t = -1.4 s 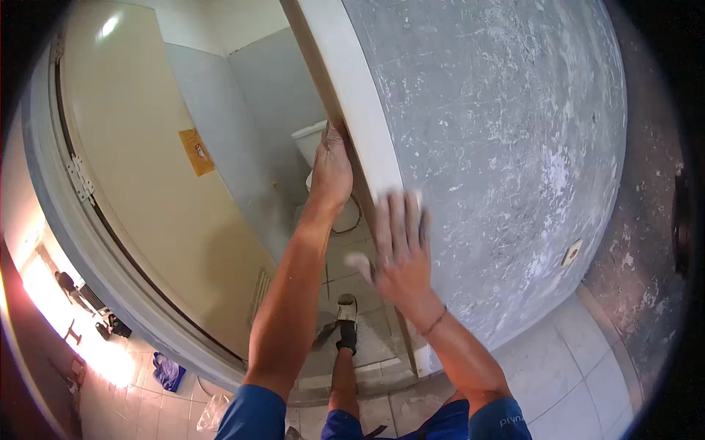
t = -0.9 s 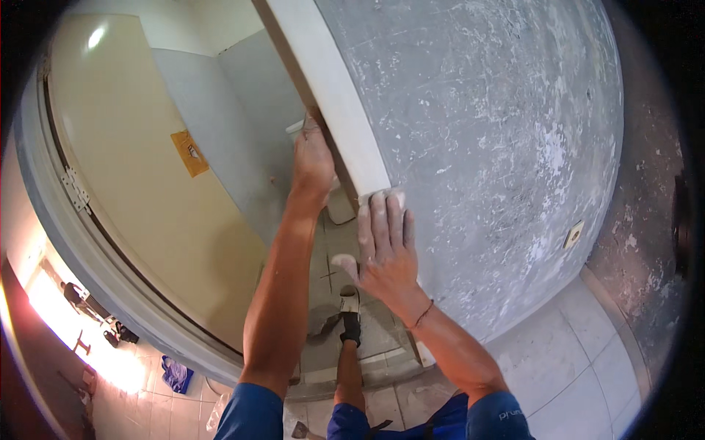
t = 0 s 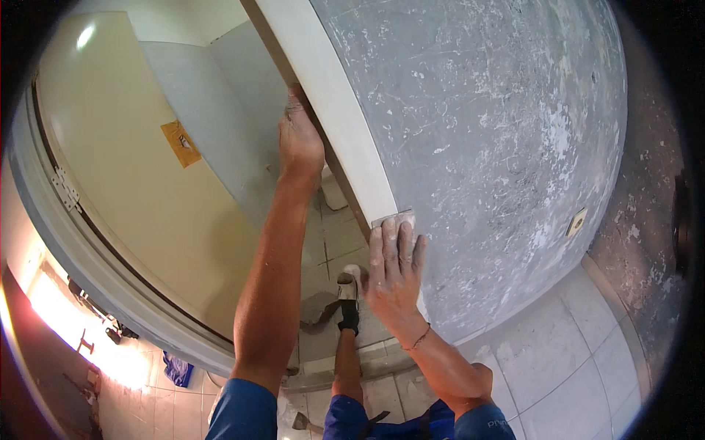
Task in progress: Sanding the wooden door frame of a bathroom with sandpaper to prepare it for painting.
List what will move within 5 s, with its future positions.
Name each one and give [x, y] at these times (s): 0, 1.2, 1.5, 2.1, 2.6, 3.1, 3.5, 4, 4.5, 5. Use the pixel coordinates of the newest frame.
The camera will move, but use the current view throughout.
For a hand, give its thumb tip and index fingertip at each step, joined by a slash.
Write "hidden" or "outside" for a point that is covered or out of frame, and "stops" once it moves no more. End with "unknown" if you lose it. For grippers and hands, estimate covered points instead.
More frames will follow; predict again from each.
folded piece of sandpaper: [392, 221] [402, 217] [408, 243] [426, 313] [422, 323] [432, 325] [438, 352] [497, 342] [441, 358] [427, 337]
left hand: [290, 89]/[307, 82] [301, 86]/[323, 81] [297, 87]/[318, 79] [290, 80]/[296, 76] [284, 81]/[301, 80] [313, 112]/[300, 101] [336, 192]/[339, 183] [325, 185]/[305, 178] [324, 176]/[328, 157] [372, 257]/[378, 241]
right hand: [351, 267]/[377, 230] [362, 261]/[382, 224] [368, 279]/[392, 245] [408, 330]/[424, 312] [410, 328]/[431, 315] [421, 324]/[432, 321] [431, 349]/[431, 350] [487, 344]/[498, 338] [433, 360]/[438, 356] [419, 336]/[424, 333]

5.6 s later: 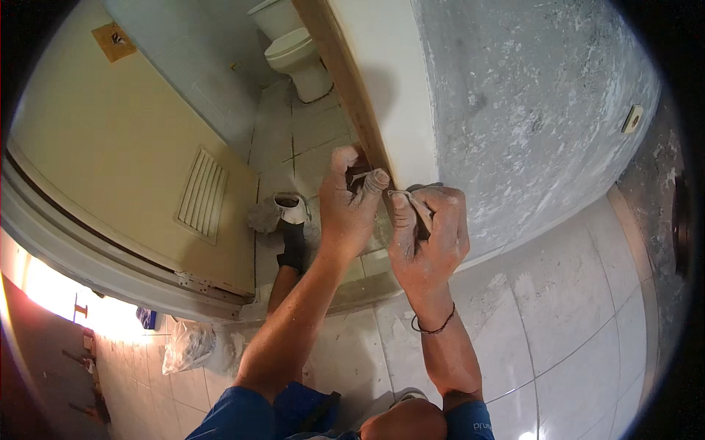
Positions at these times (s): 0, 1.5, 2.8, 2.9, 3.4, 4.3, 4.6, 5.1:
folded piece of sandpaper: [418, 209] [423, 216] [420, 247] [413, 250] [398, 189] [407, 172] [405, 185] [416, 204]
left hand: [391, 172]/[367, 151] [401, 232]/[404, 229] [418, 297]/[410, 242] [414, 291]/[403, 239] [394, 204]/[384, 170] [398, 178]/[388, 154] [400, 184]/[392, 170] [414, 205]/[405, 188]
right hand: [400, 197]/[418, 188] [413, 206]/[422, 206] [415, 246]/[418, 236] [411, 250]/[414, 239] [462, 233]/[469, 218] [406, 222]/[449, 178] [409, 220]/[450, 178] [415, 209]/[457, 176]

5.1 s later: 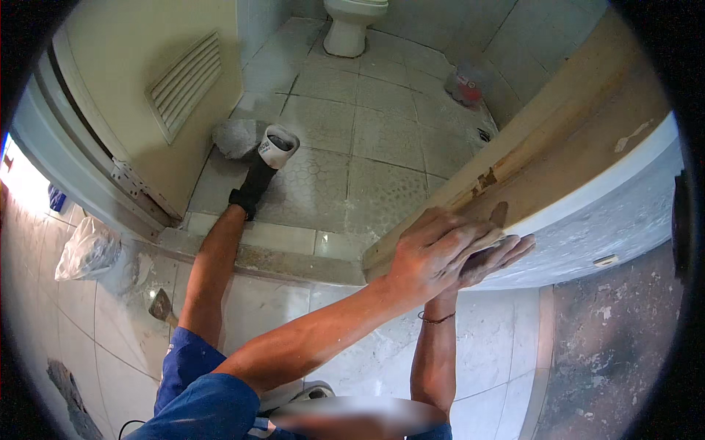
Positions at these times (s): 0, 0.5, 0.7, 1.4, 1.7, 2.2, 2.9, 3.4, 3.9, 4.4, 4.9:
folded piece of sandpaper: [480, 240] [498, 206] [489, 227] [498, 175] [490, 200] [475, 221] [468, 256] [465, 212] [428, 272] [398, 322] [402, 303]
left hand: [471, 237]/[485, 223] [480, 216]/[487, 198] [482, 221]/[487, 206] [499, 197]/[492, 179] [495, 211]/[490, 191] [486, 221]/[477, 204] [473, 253]/[469, 235] [463, 216]/[461, 197] [409, 276]/[432, 262] [371, 335]/[380, 325] [392, 335]/[413, 277]

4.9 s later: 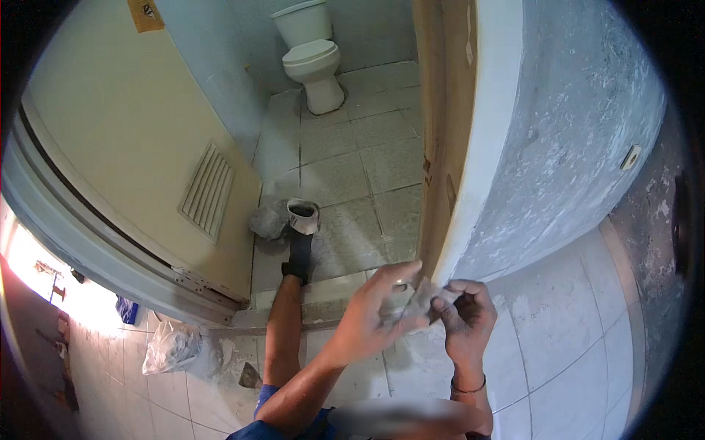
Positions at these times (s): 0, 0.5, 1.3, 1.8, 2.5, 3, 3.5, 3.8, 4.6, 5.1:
folded piece of sandpaper: [428, 300] [465, 237] [459, 221] [453, 228] [448, 226] [450, 230] [456, 234] [454, 234] [458, 235] [467, 172]
left hand: [427, 331]/[426, 274] [432, 178]/[382, 119] [488, 165]/[417, 73] [452, 204]/[429, 160] [426, 182]/[418, 155] [433, 185]/[419, 155] [436, 190]/[421, 160] [432, 192]/[422, 159] [431, 190]/[420, 161] [427, 185]/[418, 158]
right hand: [436, 301]/[449, 288] [479, 235]/[483, 224] [434, 234]/[451, 219] [434, 241]/[437, 225] [430, 243]/[438, 222] [440, 252]/[445, 225] [441, 251]/[447, 226] [442, 252]/[450, 223] [445, 243]/[456, 217] [460, 201]/[474, 191]

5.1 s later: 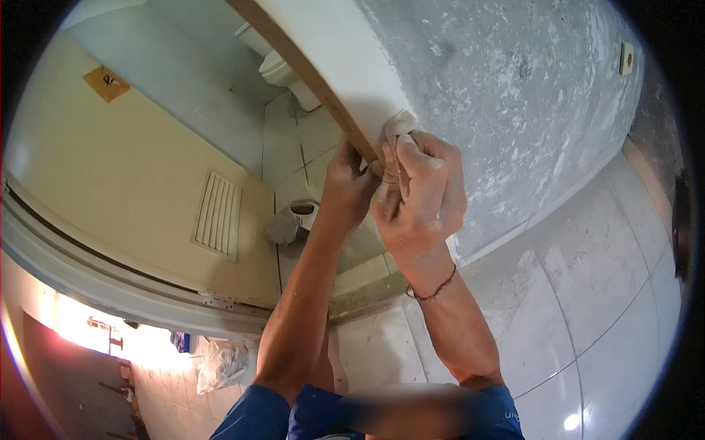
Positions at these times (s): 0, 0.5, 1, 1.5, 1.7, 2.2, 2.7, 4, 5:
folded piece of sandpaper: [398, 132] [407, 188] [370, 164] [398, 198] [402, 192] [403, 196] [397, 199] [378, 198] [409, 198]
right hand: [406, 166]/[408, 151] [404, 194]/[404, 179] [377, 184]/[372, 161] [407, 199]/[406, 176] [402, 192]/[403, 171] [396, 183]/[409, 165] [409, 183]/[397, 156] [387, 180]/[380, 151] [413, 182]/[412, 157]

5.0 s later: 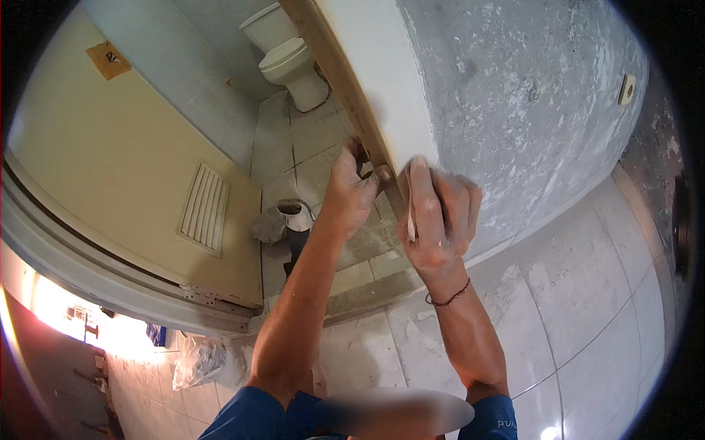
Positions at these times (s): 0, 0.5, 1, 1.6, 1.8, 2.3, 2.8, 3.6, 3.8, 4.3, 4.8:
folded piece of sandpaper: [411, 206] [409, 217] [411, 210] [416, 220] [416, 193] [422, 210] [421, 206] [417, 197] [413, 200] [421, 218] [420, 188]
left hand: [395, 164]/[375, 133] [393, 166]/[372, 134] [394, 167]/[373, 137] [406, 197]/[379, 139] [409, 198]/[374, 137] [405, 201]/[376, 140] [396, 193]/[372, 138] [398, 197]/[372, 138] [394, 200]/[369, 138] [402, 199]/[373, 142] [405, 187]/[373, 139]
right hand: [415, 190]/[418, 165] [419, 207]/[417, 174] [422, 199]/[423, 168] [423, 200]/[425, 180] [422, 185]/[426, 160] [427, 192]/[434, 169] [424, 190]/[435, 168] [420, 192]/[427, 168] [421, 195]/[428, 168] [422, 206]/[430, 181] [423, 179]/[435, 150]

